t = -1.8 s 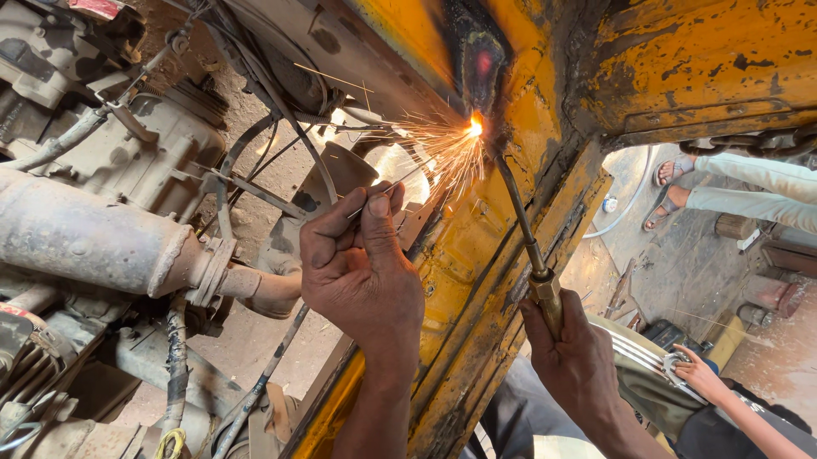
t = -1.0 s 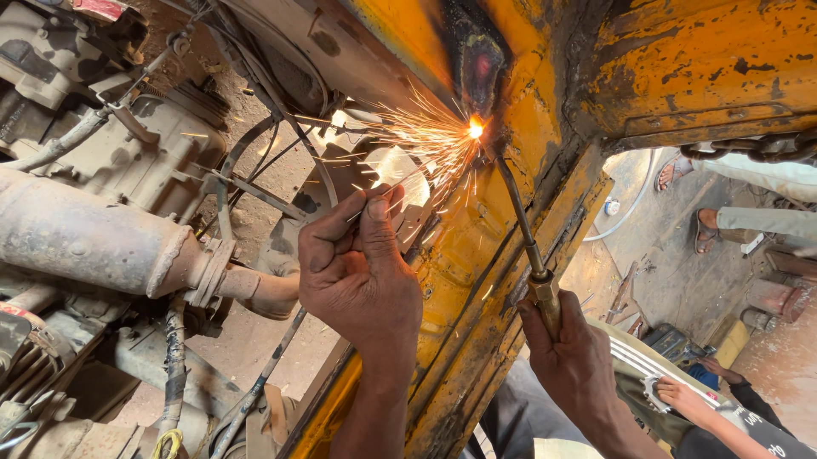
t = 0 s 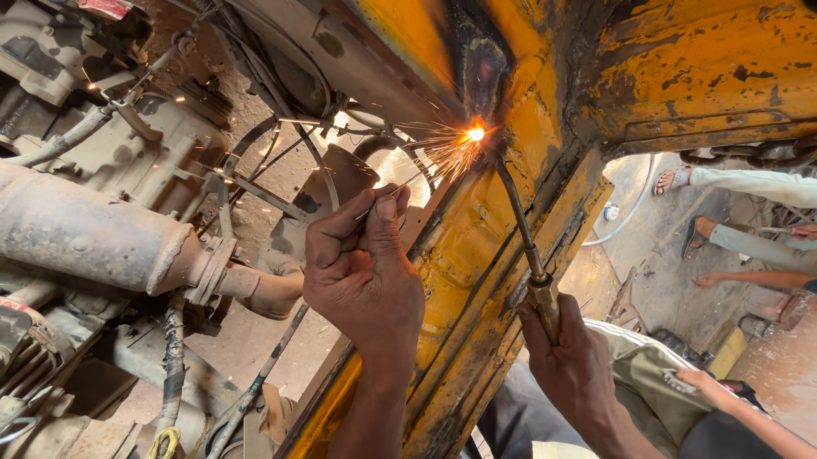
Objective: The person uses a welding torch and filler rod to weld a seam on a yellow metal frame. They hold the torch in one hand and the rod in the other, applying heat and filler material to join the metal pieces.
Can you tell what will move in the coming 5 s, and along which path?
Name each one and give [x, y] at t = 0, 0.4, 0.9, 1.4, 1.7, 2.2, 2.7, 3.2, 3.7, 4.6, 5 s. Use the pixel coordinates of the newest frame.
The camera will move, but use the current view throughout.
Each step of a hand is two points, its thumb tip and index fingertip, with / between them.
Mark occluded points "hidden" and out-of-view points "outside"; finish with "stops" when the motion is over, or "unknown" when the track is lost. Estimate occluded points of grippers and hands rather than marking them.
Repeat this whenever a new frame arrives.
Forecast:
gas welding torch with brass handle: [540, 279] [541, 277] [576, 280] [590, 291] [591, 264] [557, 282] [555, 275] [561, 268] stops
short thin filler rod: [411, 179] [408, 180] [424, 174] [496, 246] [538, 289] [567, 252] [558, 235] [558, 232] [560, 227] stops
left hand: [388, 205]/[375, 199] [389, 206]/[378, 198] [368, 212]/[353, 205] [402, 285]/[369, 276] [522, 364]/[500, 353] [534, 304]/[531, 297] [529, 281]/[540, 274] [531, 281]/[530, 270] [527, 272]/[532, 264] [532, 265]/[534, 258] [535, 263]/[541, 257]
right hand: [524, 314]/[543, 319] [523, 310]/[541, 319] [550, 309]/[557, 294] [575, 320]/[581, 298] [574, 312]/[575, 302] [545, 331]/[552, 334] [557, 310]/[542, 310] [560, 305]/[550, 304] [556, 300]/[546, 302] stops

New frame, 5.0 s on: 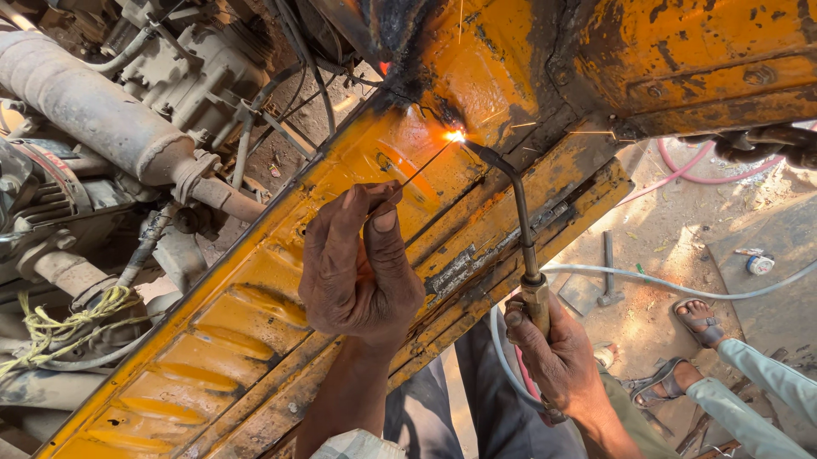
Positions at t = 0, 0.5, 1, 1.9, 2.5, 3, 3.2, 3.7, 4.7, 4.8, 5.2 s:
gas welding torch with brass handle: [532, 279] [533, 279] [535, 271] [538, 269] [540, 263] [542, 262] [543, 261] [542, 261] [543, 256] stops
short thin filler rod: [420, 170] [420, 171] [424, 160] [415, 164] [407, 165] [406, 166] [407, 161] [403, 162] [401, 160] stops
left hand: [378, 207]/[354, 187] [381, 208]/[358, 189] [384, 201]/[367, 178] [387, 197]/[366, 175] [388, 198]/[367, 178] [390, 193]/[366, 175] [386, 192]/[363, 174] stops
right hand: [515, 316]/[508, 310] [515, 315]/[507, 308] [519, 309]/[513, 303] [518, 307]/[514, 303] [523, 303]/[516, 297] [524, 303]/[518, 292] stops

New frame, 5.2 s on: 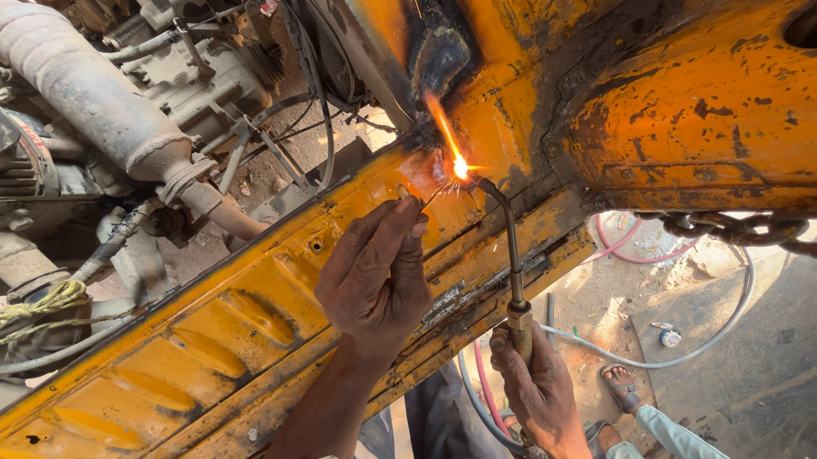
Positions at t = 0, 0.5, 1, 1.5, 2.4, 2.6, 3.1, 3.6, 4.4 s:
short thin filler rod: [433, 196] [431, 196] [431, 194] [430, 193] [426, 191] [427, 190] [426, 189] [427, 187] [426, 181]

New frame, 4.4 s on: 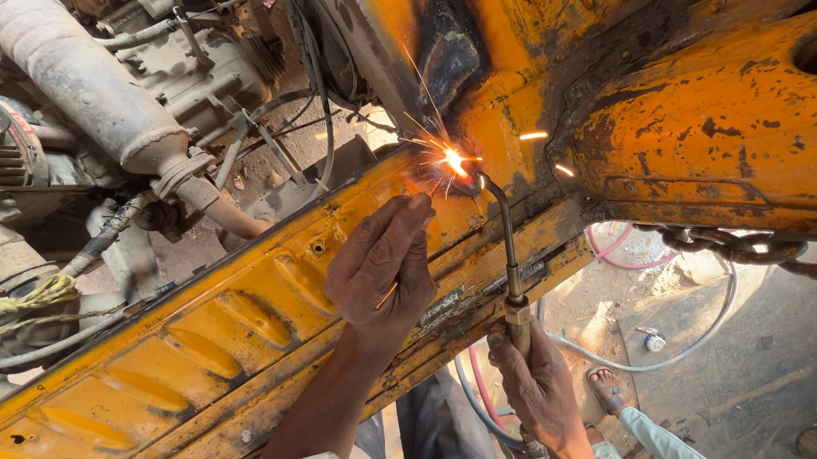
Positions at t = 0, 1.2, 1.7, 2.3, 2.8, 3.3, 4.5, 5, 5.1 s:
gas welding torch with brass handle: [516, 301] [510, 349] [511, 434] [541, 444] [546, 416] [548, 422] [534, 438] [515, 376] [520, 381]
left hand: [424, 215]/[417, 198] outside/[701, 453] outside outside outside outside outside outside outside
right hand: [498, 338]/[491, 330] [510, 410]/[506, 392] outside/[507, 457] outside outside outside/[574, 440] outside/[560, 421] [542, 410]/[588, 397] [551, 417]/[591, 395]

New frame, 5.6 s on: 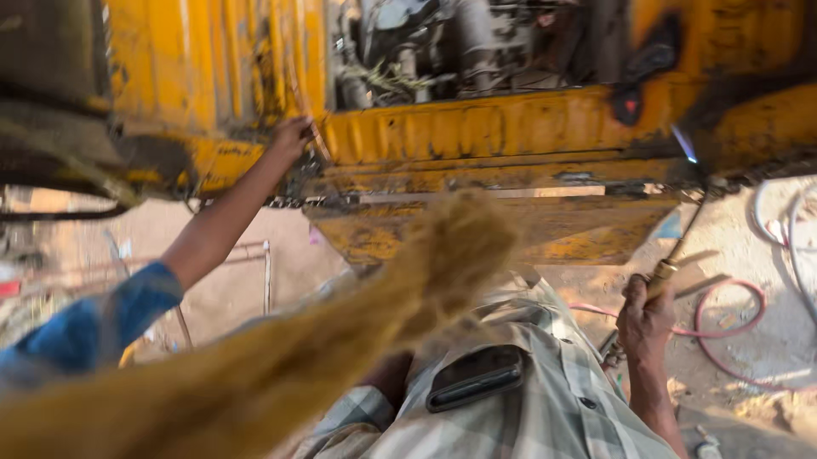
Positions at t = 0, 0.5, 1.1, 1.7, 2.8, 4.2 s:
gas welding torch with brass handle: [666, 265] [625, 262] [614, 263] [659, 275] [654, 309] [621, 247]
long copper-coloured filler rod: [308, 63] [308, 63] [298, 79] [317, 96] [353, 92] hidden
left hand: [364, 80]/[363, 77] [310, 112]/[293, 113] [302, 123]/[293, 125] [285, 160]/[298, 138] [354, 134]/[348, 131] [577, 30]/[583, 15]
right hand: [636, 277]/[638, 280] [590, 278]/[594, 282] [576, 277]/[583, 273] [617, 288]/[618, 288] [616, 310]/[612, 315] [580, 251]/[584, 255]

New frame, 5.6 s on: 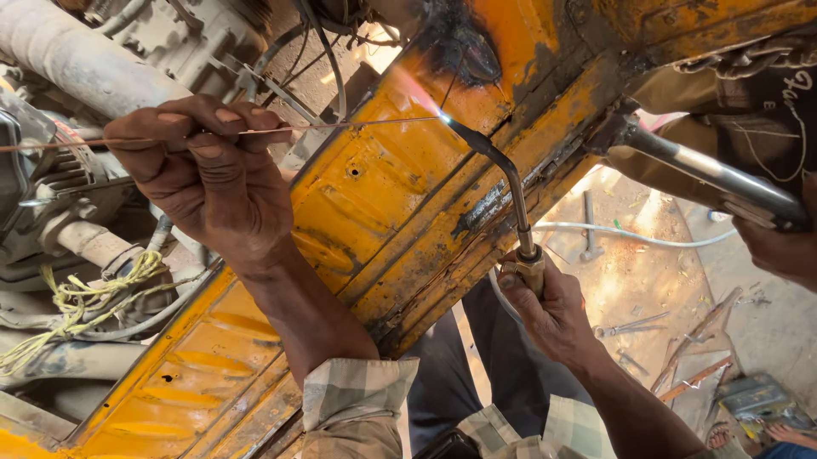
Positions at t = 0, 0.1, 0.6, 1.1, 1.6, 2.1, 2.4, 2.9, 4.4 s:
gas welding torch with brass handle: [529, 255] [528, 253] [525, 251] [524, 253] [530, 250] [553, 223] [546, 212] [548, 211] [545, 199]
short thin filler rod: [449, 91] [449, 91] [449, 91] [449, 91] [449, 91] [449, 91] [452, 85] [449, 65] [429, 47]
long copper-coloured filler rod: [223, 134] [218, 132] [211, 128] [209, 126] [205, 126] [214, 130] [204, 130] [196, 121] [160, 114]
left hand: [208, 144]/[177, 126] [207, 142]/[180, 128] [205, 134]/[181, 125] [211, 130]/[187, 121] [210, 132]/[187, 120] [209, 132]/[186, 125] [264, 133]/[219, 114] [235, 105]/[207, 110] [237, 87]/[216, 93]
right hand: [507, 279]/[502, 265] [507, 277]/[502, 263] [502, 278]/[496, 263] [502, 280]/[495, 265] [506, 276]/[497, 268] [518, 260]/[530, 254] [515, 258]/[526, 271] [512, 262]/[522, 258] [524, 238]/[522, 230]

